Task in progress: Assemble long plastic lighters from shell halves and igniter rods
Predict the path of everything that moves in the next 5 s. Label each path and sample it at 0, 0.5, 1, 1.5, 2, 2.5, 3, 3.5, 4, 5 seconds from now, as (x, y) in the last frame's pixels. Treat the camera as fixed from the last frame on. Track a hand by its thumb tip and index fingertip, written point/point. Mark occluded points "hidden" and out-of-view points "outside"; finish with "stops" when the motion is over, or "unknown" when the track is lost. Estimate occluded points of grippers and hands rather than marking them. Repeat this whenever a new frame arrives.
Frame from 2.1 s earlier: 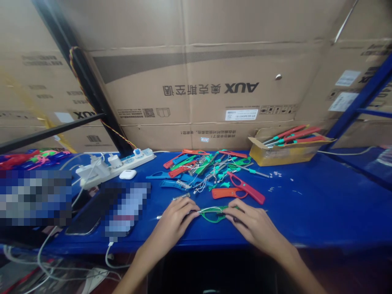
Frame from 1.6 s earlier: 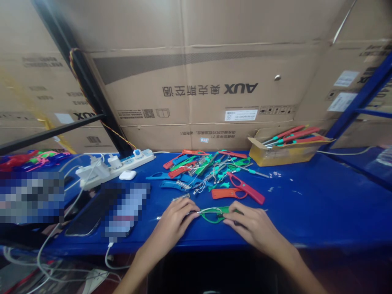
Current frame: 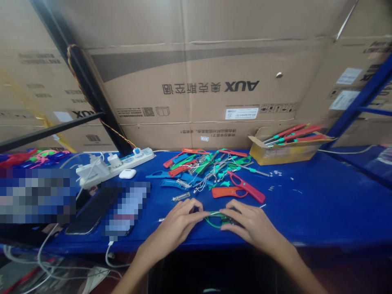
left hand: (200, 219)/(216, 213) (198, 218)/(215, 213) (197, 220)/(214, 215) (198, 219)/(213, 214) (199, 221)/(212, 215) (199, 221)/(211, 214) (201, 219)/(209, 214) (202, 220)/(207, 216) (205, 227)/(216, 221) (205, 229)/(217, 216)
right hand: (223, 227)/(219, 213) (224, 227)/(218, 214) (225, 226)/(221, 217) (224, 226)/(220, 215) (222, 227)/(223, 216) (224, 227)/(223, 217) (224, 225)/(223, 216) (228, 219)/(227, 216) (226, 225)/(223, 220) (225, 227)/(219, 214)

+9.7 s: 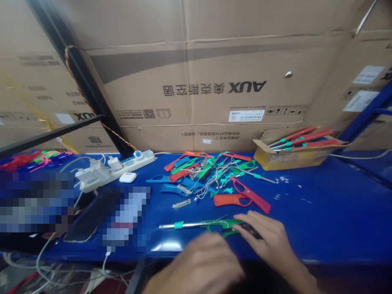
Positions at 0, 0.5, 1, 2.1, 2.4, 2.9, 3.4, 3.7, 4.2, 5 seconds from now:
green lighter shell half with metal igniter rod: (224, 225) (221, 226) (221, 227) (224, 227) (224, 226) (224, 226) (223, 226) (223, 226) (223, 226) (229, 243)
small teal plastic trigger: (228, 190) (228, 190) (228, 190) (228, 190) (228, 190) (228, 190) (228, 190) (228, 190) (228, 190) (224, 200)
left hand: (236, 290)/(243, 274) (206, 225)/(207, 225) (207, 225)/(206, 226) (203, 219)/(206, 214) (203, 217)/(206, 212) (202, 217)/(206, 211) (202, 216)/(204, 207) (202, 217)/(206, 209) (219, 192)/(221, 191) (219, 198)/(220, 198)
right hand: (237, 226)/(235, 220) (231, 238)/(227, 226) (229, 238)/(225, 227) (237, 219)/(236, 216) (238, 212)/(237, 204) (242, 210)/(238, 204) (241, 212)/(236, 209) (240, 215)/(236, 214) (239, 215)/(236, 216) (239, 225)/(237, 218)

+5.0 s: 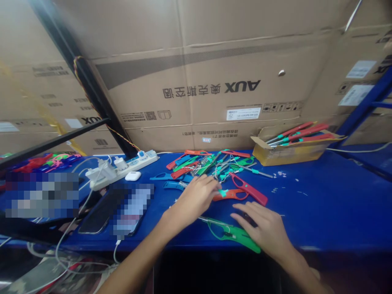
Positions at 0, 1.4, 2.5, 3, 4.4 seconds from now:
green lighter shell half with metal igniter rod: (228, 232) (225, 217) stops
small teal plastic trigger: (223, 194) (221, 217) stops
left hand: (218, 192)/(219, 192) (217, 214)/(217, 216) (220, 214)/(217, 215) (221, 214)/(217, 215) (213, 212)/(214, 215)
right hand: (236, 216)/(235, 210) (237, 225)/(228, 222) (237, 225)/(229, 226) (238, 226)/(231, 227) (237, 225)/(229, 224)

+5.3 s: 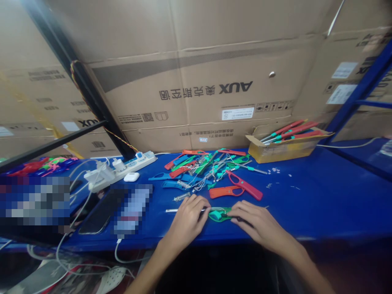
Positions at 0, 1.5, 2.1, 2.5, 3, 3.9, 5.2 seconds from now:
left hand: (208, 208)/(211, 212) (214, 215)/(215, 213) (214, 215)/(217, 208) (213, 214)/(216, 209) (215, 218)/(217, 210) (219, 224)/(216, 211) (219, 224)/(217, 213)
right hand: (233, 220)/(225, 218) (229, 223)/(223, 210) (223, 222)/(218, 210) (222, 221)/(217, 215) (222, 219)/(219, 214) (225, 219)/(222, 214) (226, 220)/(222, 214)

